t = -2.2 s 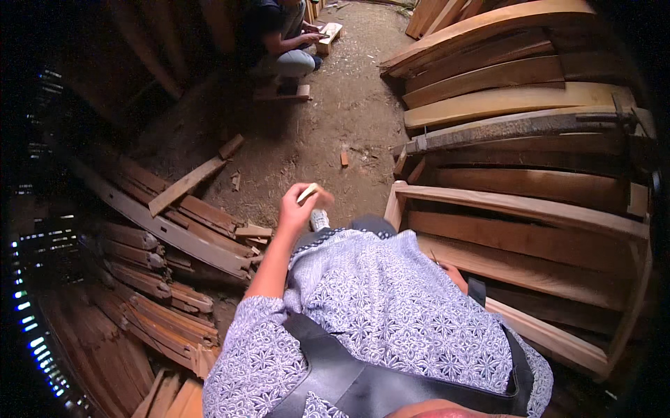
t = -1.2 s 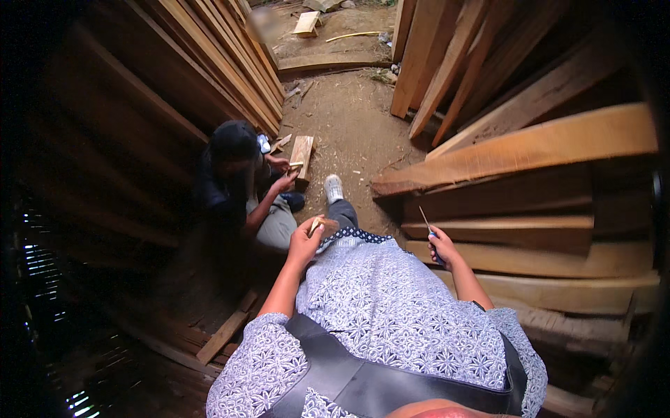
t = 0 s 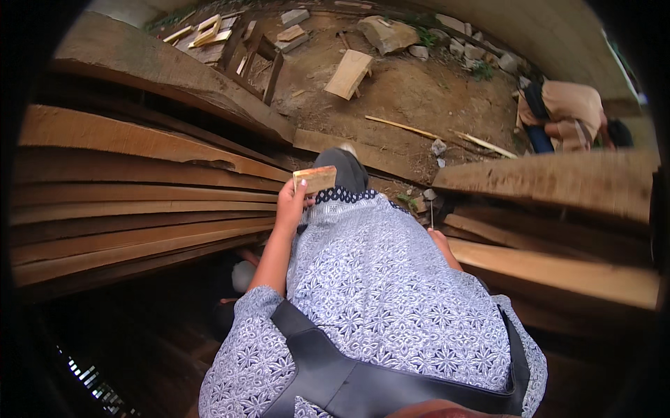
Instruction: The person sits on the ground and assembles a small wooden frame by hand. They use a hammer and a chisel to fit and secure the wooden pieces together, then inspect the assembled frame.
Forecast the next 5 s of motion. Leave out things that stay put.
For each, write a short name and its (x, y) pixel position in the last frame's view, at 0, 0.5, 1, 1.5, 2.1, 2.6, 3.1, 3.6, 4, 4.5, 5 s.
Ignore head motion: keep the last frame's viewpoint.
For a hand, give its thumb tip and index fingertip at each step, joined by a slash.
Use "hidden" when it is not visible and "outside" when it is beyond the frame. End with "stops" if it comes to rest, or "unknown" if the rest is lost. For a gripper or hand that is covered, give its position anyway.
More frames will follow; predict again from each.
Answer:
small flat wooden block: (315, 179) (291, 81) (251, 16) (225, 40) (302, 21) outside outside outside outside outside (272, 1)
blue-handled chisel: (432, 217) (415, 158) (389, 91) (359, 34) (363, 8) outside outside outside outside outside outside
small wooden frame: (207, 30) (207, 30) (207, 30) (207, 30) (207, 30) (193, 6) outside outside outside (272, 9) (268, 6)
left hand: (303, 180)/(310, 177) (275, 81)/(283, 85) (235, 11)/(239, 16) (212, 31)/(216, 36) (312, 19)/(306, 21) outside outside outside outside (270, 14)/(273, 8) (273, 4)/outside
right hand: (427, 227)/(427, 232) (423, 132)/(428, 140) (402, 32)/(413, 37) (358, 28)/(362, 24) (356, 12)/(363, 13) outside outside outside outside outside outside

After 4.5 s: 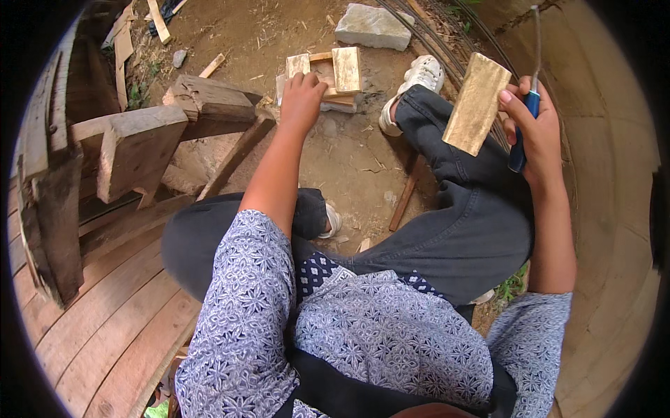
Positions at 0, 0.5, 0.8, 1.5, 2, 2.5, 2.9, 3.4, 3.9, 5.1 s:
small flat wooden block: (476, 103) (327, 67) (323, 72) (324, 72) (324, 73) (326, 74) (325, 79) (312, 83) (323, 80) (329, 85)
blue-handled chisel: (533, 96) (350, 40) (341, 45) (349, 48) (350, 47) (348, 50) (375, 64) (438, 108) (443, 137) (421, 111)
small wooden frame: (323, 73) (314, 75) (344, 86) stops
left hand: (316, 99)/(325, 83) (328, 90)/(299, 54) (331, 98)/(317, 45) (332, 98)/(317, 43) (325, 98)/(310, 50) (324, 99)/(315, 51) (321, 100)/(315, 52) (313, 100)/(306, 51) (318, 95)/(316, 52) (330, 98)/(322, 57)
right hand: (502, 90)/(513, 86) (333, 54)/(341, 47) (327, 60)/(339, 50) (329, 61)/(345, 53) (331, 60)/(344, 53) (332, 61)/(346, 52) (333, 60)/(342, 53) (406, 79)/(412, 82) (413, 81)/(416, 83) (400, 109)/(403, 104)

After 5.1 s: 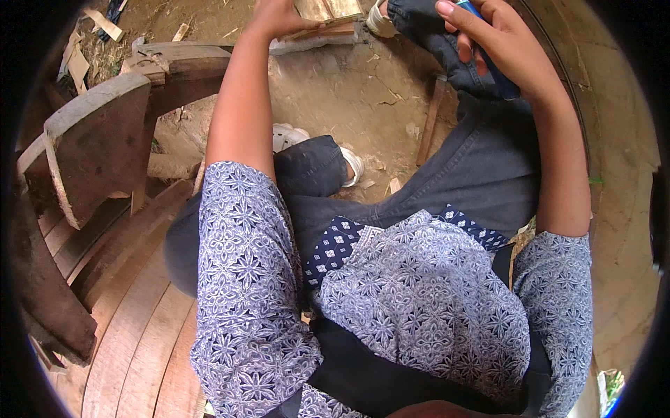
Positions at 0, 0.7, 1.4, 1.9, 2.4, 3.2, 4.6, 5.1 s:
small flat wooden block: (312, 10) (319, 12) (316, 6) (321, 6) (318, 5) (322, 10) (326, 6) (316, 2)
blue-handled chisel: (469, 10) (458, 16) (456, 22) (453, 23) (449, 27) (449, 28) hidden (418, 37)
left hand: (316, 25)/outside (318, 22)/outside (320, 36)/outside (325, 30)/outside (327, 31)/outside (322, 31)/outside (328, 33)/outside (324, 25)/outside
right hand: (439, 5)/(435, 2) (432, 16)/(431, 11) (430, 27)/(427, 17) (430, 27)/(427, 20) (430, 32)/(426, 10) (435, 36)/(422, 2) (429, 32)/(417, 16) (426, 46)/(408, 31)

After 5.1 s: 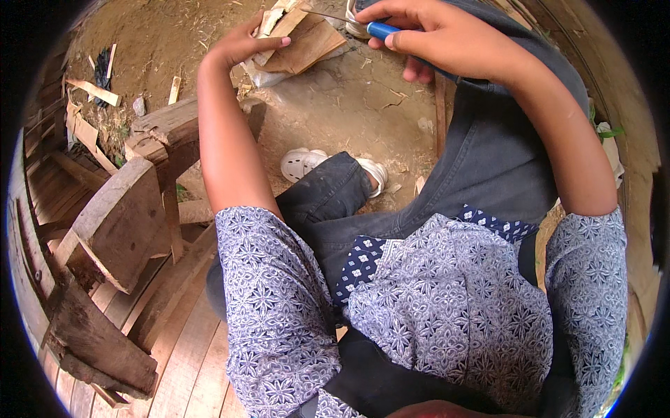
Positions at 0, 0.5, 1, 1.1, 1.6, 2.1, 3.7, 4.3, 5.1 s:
small flat wooden block: (272, 23) (277, 23) (279, 26) (279, 27) (282, 23) (282, 26) (259, 53) (254, 82) outside
blue-handled chisel: (375, 28) (351, 29) (349, 33) (350, 34) (349, 31) (352, 37) (362, 17) outside outside
small wooden frame: (291, 18) (291, 18) (291, 18) (291, 18) (291, 18) (291, 18) (291, 18) (291, 18) outside
right hand: (385, 37)/(364, 25) (359, 35)/(343, 29) (357, 37)/(338, 31) (357, 38)/(338, 31) (360, 34)/(342, 33) (360, 41)/(344, 37) (364, 26)/(341, 18) outside outside

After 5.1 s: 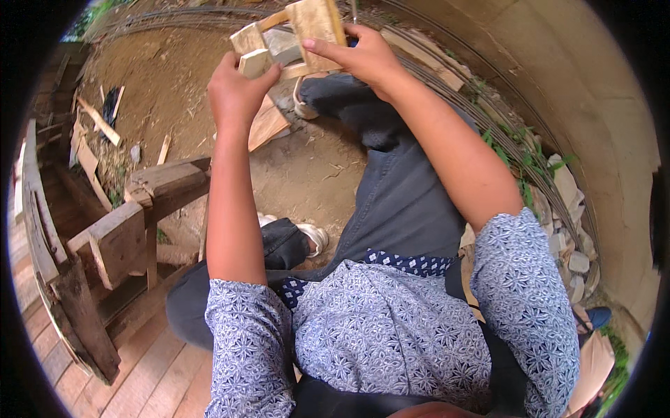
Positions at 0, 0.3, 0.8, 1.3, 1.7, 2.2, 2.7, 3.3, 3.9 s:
small flat wooden block: (254, 64) (250, 78) (247, 120) (248, 119) (251, 117) (252, 115) (249, 115) (246, 115) (245, 122)
blue-handled chisel: (353, 31) (445, 51) (506, 73) (311, 24) (238, 75) (231, 92) (230, 93) (225, 92) (218, 90)
small wooden frame: (288, 40) (394, 15) (437, 68) stops
left hand: (276, 69)/(241, 64) (248, 61)/(241, 63) (248, 117)/(242, 110) (249, 119)/(242, 112) (250, 118)/(244, 108) (251, 117)/(246, 107) (250, 115)/(244, 106) (246, 115)/(241, 106) (215, 75)/(209, 64)
right hand: (308, 46)/(327, 36) (416, 16)/(416, 22) (485, 52)/(493, 57) (294, 39)/(296, 39) (232, 88)/(242, 81) (224, 94)/(242, 86) (224, 95)/(242, 85) (220, 100)/(235, 89) (213, 99)/(213, 95)

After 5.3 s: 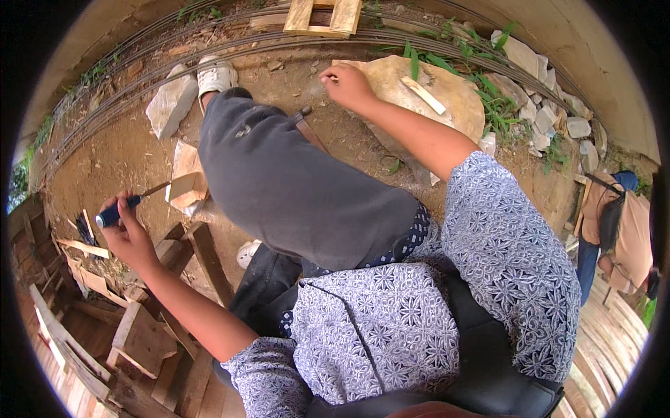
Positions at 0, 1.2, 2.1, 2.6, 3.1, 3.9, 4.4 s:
small flat wooden block: (184, 186) (184, 186) (184, 186) (184, 186) (172, 174) (189, 175) (193, 167)
blue-handled chisel: (134, 201) (128, 183) (127, 189) (127, 183) (143, 186) (179, 170) (185, 167)
wooden-handled claw hammer: (308, 132) (257, 36) (77, 282) (100, 254) (128, 208) (164, 163) (178, 159)
left hand: (120, 202)/(117, 198) (134, 179)/(127, 185) (131, 180)/(126, 184) (133, 178)/(127, 182) (170, 182)/(150, 175) (206, 187)/(190, 183) (205, 184)/(192, 179)
right hand: (322, 82)/(321, 79) (238, 19)/(256, 28) (84, 227)/(77, 198) (103, 209)/(99, 190) (144, 206)/(134, 176) (172, 164)/(171, 146) (180, 167)/(174, 145)

